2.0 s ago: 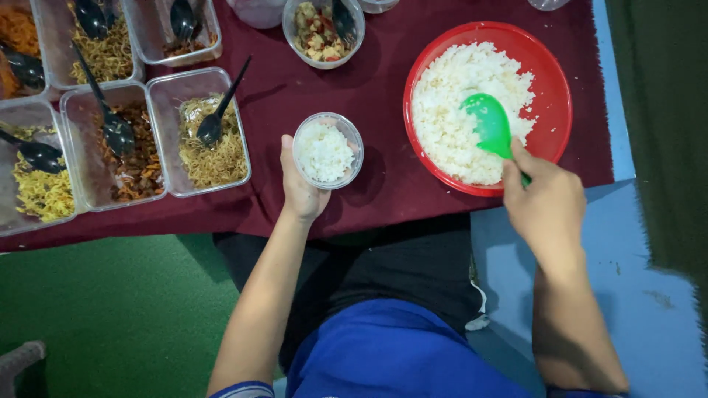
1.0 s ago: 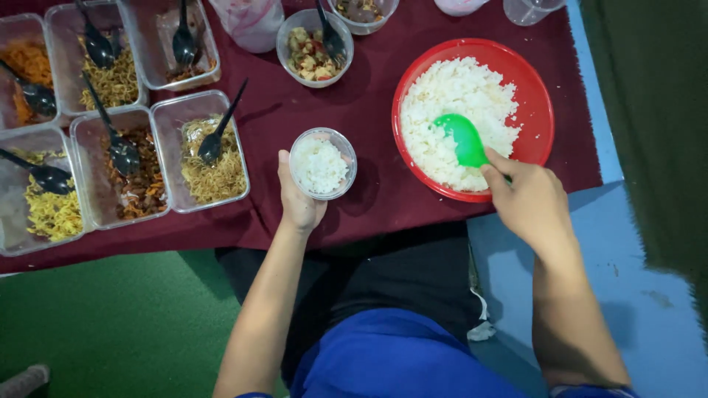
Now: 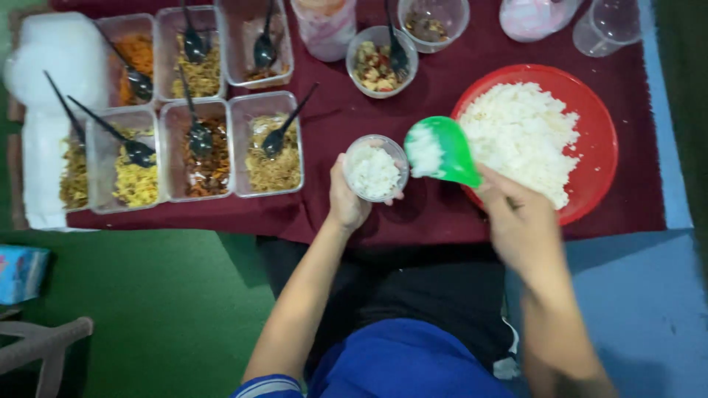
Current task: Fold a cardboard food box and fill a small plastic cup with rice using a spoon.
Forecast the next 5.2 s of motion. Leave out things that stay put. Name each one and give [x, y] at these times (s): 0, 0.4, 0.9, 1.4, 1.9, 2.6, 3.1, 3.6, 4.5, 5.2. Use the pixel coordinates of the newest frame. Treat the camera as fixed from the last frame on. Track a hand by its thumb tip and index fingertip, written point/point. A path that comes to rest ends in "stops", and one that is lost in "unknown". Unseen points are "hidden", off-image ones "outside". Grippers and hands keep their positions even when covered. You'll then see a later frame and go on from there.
green plastic rice spoon: [448, 155] [394, 160] [391, 178] [392, 186] [392, 172] [393, 164] [395, 171] [573, 138] [535, 156] [535, 146]
left hand: [339, 151]/[387, 158] [343, 153]/[386, 153] [342, 153]/[382, 143] [344, 155]/[378, 144] [343, 156]/[379, 144] [346, 157]/[377, 143] [343, 157]/[374, 145] [342, 154]/[386, 146] stops
right hand: [485, 186]/[476, 167] [426, 203]/[413, 178] [429, 210]/[416, 195] [432, 215]/[417, 198] [429, 207]/[415, 190] [423, 202]/[413, 183] [424, 208]/[414, 189] [593, 176]/[602, 153] [557, 181]/[558, 167] [564, 179]/[564, 160]

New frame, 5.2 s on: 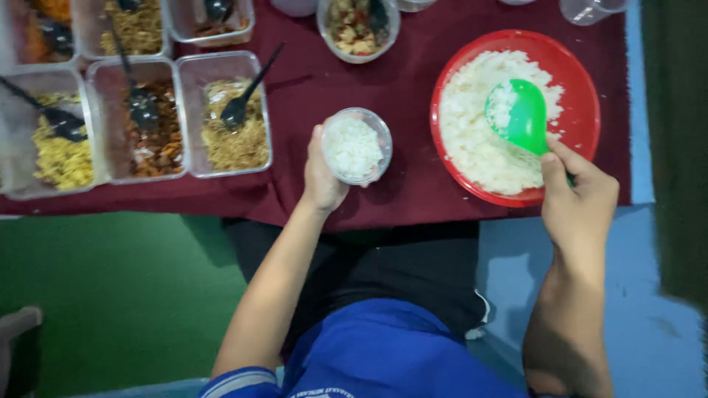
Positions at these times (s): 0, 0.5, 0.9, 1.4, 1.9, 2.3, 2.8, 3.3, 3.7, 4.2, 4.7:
green plastic rice spoon: [523, 121] [377, 129] [381, 139] [377, 138] [384, 145] [388, 149] [384, 153] [382, 157] [385, 156] [395, 144] [373, 164]
right hand: [551, 156]/[552, 137] [416, 174]/[402, 151] [419, 181]/[408, 159] [423, 177]/[408, 163] [420, 185]/[408, 165] [424, 190]/[415, 168] [420, 192]/[410, 171] [418, 193]/[407, 174] [421, 193]/[411, 172] [423, 187]/[417, 165] [411, 200]/[399, 179]

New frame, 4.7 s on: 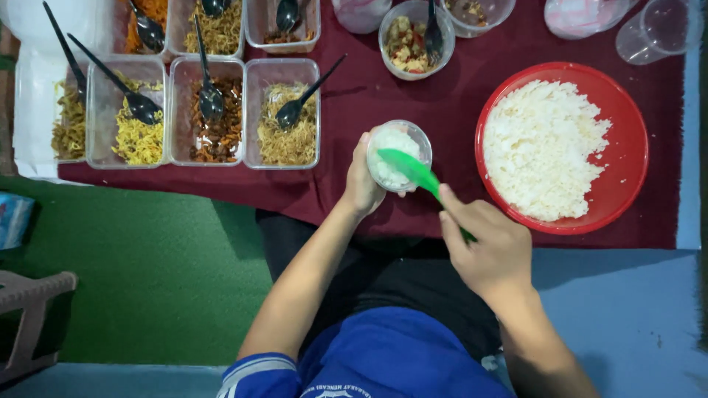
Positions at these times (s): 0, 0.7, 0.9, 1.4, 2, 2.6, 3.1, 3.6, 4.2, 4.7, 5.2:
green plastic rice spoon: [416, 172] [443, 154] [424, 168] [423, 172] [433, 163] [476, 160] [609, 159] [585, 154] [574, 167] [506, 155] [432, 148]
left hand: [366, 134]/[400, 124] [367, 134]/[402, 123] [369, 136]/[402, 123] [374, 143]/[410, 136] [369, 135]/[402, 127] [363, 137]/[397, 127] [371, 136]/[407, 132] [367, 137]/[404, 132] [365, 137]/[400, 128] [369, 136]/[408, 132] [367, 135]/[403, 127]
right hand: [448, 211]/[440, 189] [470, 197]/[469, 172] [458, 198]/[451, 184] [458, 196]/[451, 188] [464, 190]/[458, 181] [514, 192]/[504, 182] [623, 199]/[632, 182] [589, 198]/[597, 178] [593, 199]/[590, 185] [547, 193]/[540, 179] [460, 198]/[456, 174]

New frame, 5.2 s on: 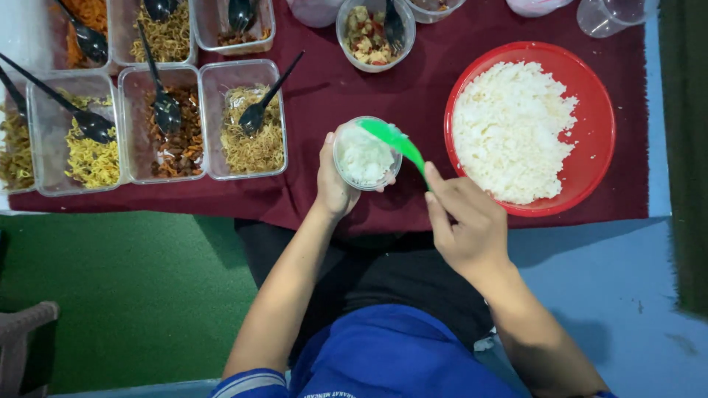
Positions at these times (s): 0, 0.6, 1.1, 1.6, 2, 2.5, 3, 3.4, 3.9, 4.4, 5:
green plastic rice spoon: [398, 144] [386, 156] [388, 163] [382, 170] [398, 161] [399, 162] [396, 163] [389, 176] [398, 181] [395, 181] [395, 157]
left hand: [333, 135]/[369, 122] [331, 135]/[365, 123] [333, 131]/[370, 117] [330, 133]/[363, 121] [331, 134]/[362, 121] [335, 136]/[370, 123] [341, 139]/[372, 125] [329, 141]/[372, 131] [335, 137]/[376, 129] [337, 137]/[370, 132] [324, 121]/[361, 108]
right hand: [432, 192]/[424, 168] [423, 198]/[411, 183] [425, 206]/[416, 188] [419, 212]/[408, 196] [431, 209]/[428, 181] [435, 192]/[424, 174] [440, 191]/[424, 178] [422, 196]/[417, 188] [431, 199]/[427, 187] [431, 202]/[418, 186] [430, 179]/[425, 168]

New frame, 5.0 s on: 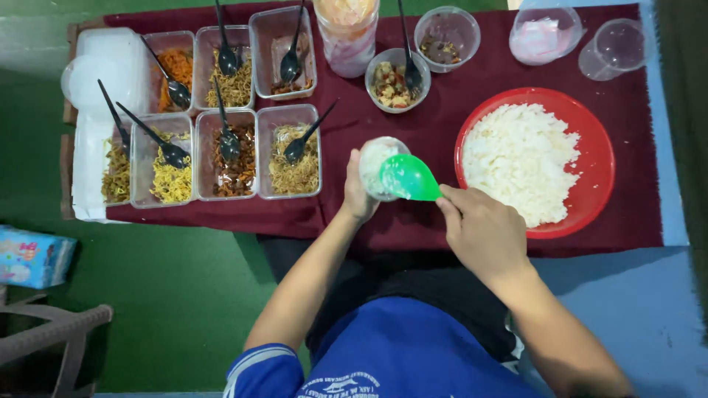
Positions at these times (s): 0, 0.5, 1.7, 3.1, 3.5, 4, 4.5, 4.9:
small clear plastic cup of rice: [385, 168] [384, 152] [400, 154] [394, 160] [370, 165] [402, 199] [408, 209] [385, 188]
green plastic rice spoon: [414, 180] [403, 160] [414, 169] [425, 171] [438, 150] [380, 168] [378, 176] [450, 174]
left hand: [355, 151]/[387, 140] [353, 136]/[385, 130] [369, 142]/[398, 129] [367, 144]/[397, 130] [329, 160]/[360, 131] [351, 186]/[391, 153] [355, 190]/[393, 158] [343, 182]/[380, 155]
right hand: [443, 199]/[439, 190] [428, 176]/[424, 169] [441, 185]/[438, 174] [449, 191]/[450, 177] [460, 191]/[447, 169] [409, 231]/[399, 216] [402, 232]/[400, 222] [483, 215]/[498, 183]

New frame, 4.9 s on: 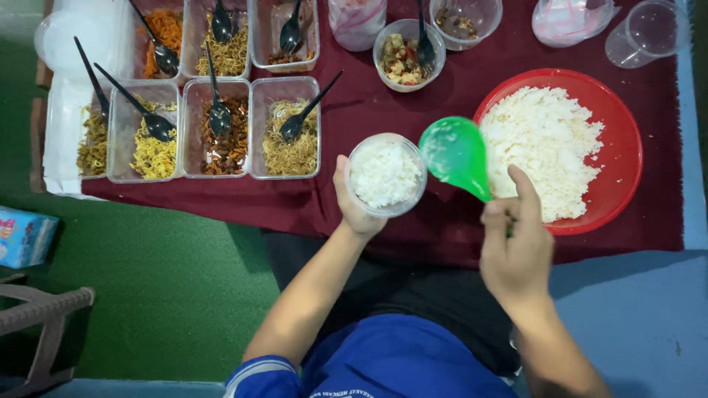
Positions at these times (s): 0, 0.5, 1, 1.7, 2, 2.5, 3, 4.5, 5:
small clear plastic cup of rice: [386, 175] [390, 167] [396, 170] [404, 176] [407, 177] [406, 172] [410, 176] [403, 170] [401, 163]
green plastic rice spoon: [460, 159] [428, 170] [408, 176] [421, 177] [423, 181] [424, 178] [427, 177] [412, 179] [452, 157]
left hand: [340, 166]/[383, 138] [354, 149]/[394, 136] [362, 150]/[394, 150] [373, 156]/[407, 146] [376, 159]/[413, 147] [379, 155]/[414, 144] [381, 163]/[415, 148] [367, 153]/[407, 143] [370, 148]/[405, 131]
right hand: [496, 206]/[514, 171] [452, 194]/[459, 184] [436, 197]/[438, 187] [447, 195]/[443, 190] [453, 200]/[449, 194] [454, 197]/[448, 195] [451, 199]/[451, 194] [443, 199]/[446, 188] [478, 182]/[488, 169]

